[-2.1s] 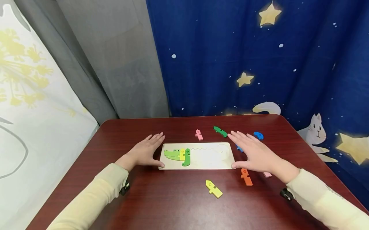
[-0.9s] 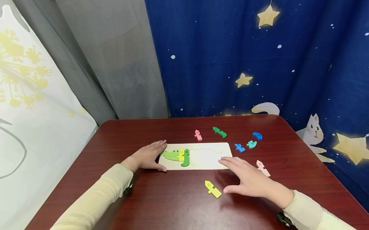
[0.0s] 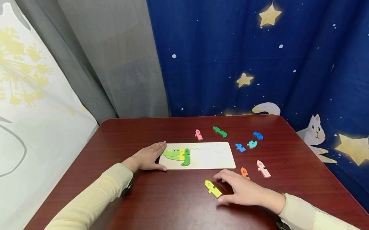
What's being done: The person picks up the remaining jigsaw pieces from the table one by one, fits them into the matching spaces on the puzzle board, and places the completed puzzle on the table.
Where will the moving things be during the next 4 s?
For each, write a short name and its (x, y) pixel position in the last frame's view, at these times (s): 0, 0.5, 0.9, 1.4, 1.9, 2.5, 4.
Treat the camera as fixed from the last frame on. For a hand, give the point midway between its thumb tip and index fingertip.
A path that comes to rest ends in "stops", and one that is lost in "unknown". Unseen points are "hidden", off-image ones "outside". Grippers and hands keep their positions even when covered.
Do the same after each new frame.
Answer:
yellow puzzle piece: (213, 188) (213, 188) (213, 188) (213, 189) (212, 189) (212, 189) (205, 163)
right hand: (213, 189) (213, 191) (212, 192) (212, 194) (212, 195) (212, 194) (204, 170)

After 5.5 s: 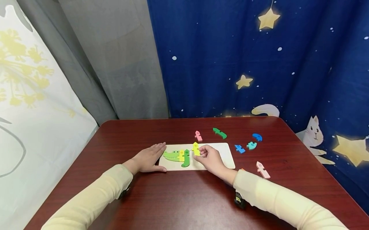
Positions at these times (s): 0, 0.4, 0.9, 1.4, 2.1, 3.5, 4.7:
right hand: (193, 154) (191, 156) (190, 158) stops

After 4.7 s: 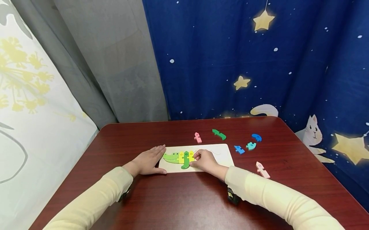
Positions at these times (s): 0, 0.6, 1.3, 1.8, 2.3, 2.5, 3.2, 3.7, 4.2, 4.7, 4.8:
right hand: (189, 162) (191, 159) (196, 152) (206, 146) (217, 144) (222, 144) (235, 151) (243, 160) (245, 170) (245, 178) (245, 180)

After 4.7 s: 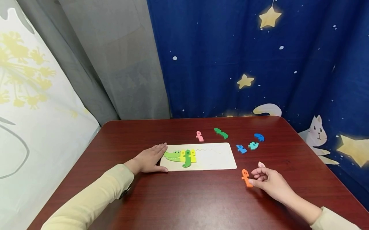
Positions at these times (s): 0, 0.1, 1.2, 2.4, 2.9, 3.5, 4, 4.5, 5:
orange puzzle piece: (247, 178) (247, 178) (247, 178) (247, 179) (247, 179) (247, 175) (245, 169) (240, 162) (230, 156)
right hand: (247, 179) (247, 181) (246, 185) (246, 185) (246, 186) (246, 183) (243, 174) (239, 168) (229, 162)

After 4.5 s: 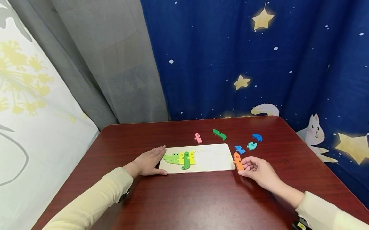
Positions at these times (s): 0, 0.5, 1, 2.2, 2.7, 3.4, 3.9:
orange puzzle piece: (238, 162) (228, 157) (218, 154) (202, 152) (199, 151) (197, 155) (197, 156)
right hand: (237, 168) (227, 163) (216, 161) (200, 158) (196, 157) (195, 161) (195, 162)

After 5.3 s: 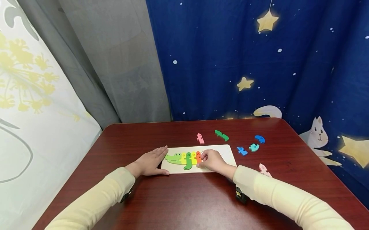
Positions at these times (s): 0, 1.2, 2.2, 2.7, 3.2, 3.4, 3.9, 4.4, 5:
right hand: (196, 164) (196, 163) (201, 158) (211, 156) (225, 155) (232, 156) (249, 157) (261, 161) (267, 170)

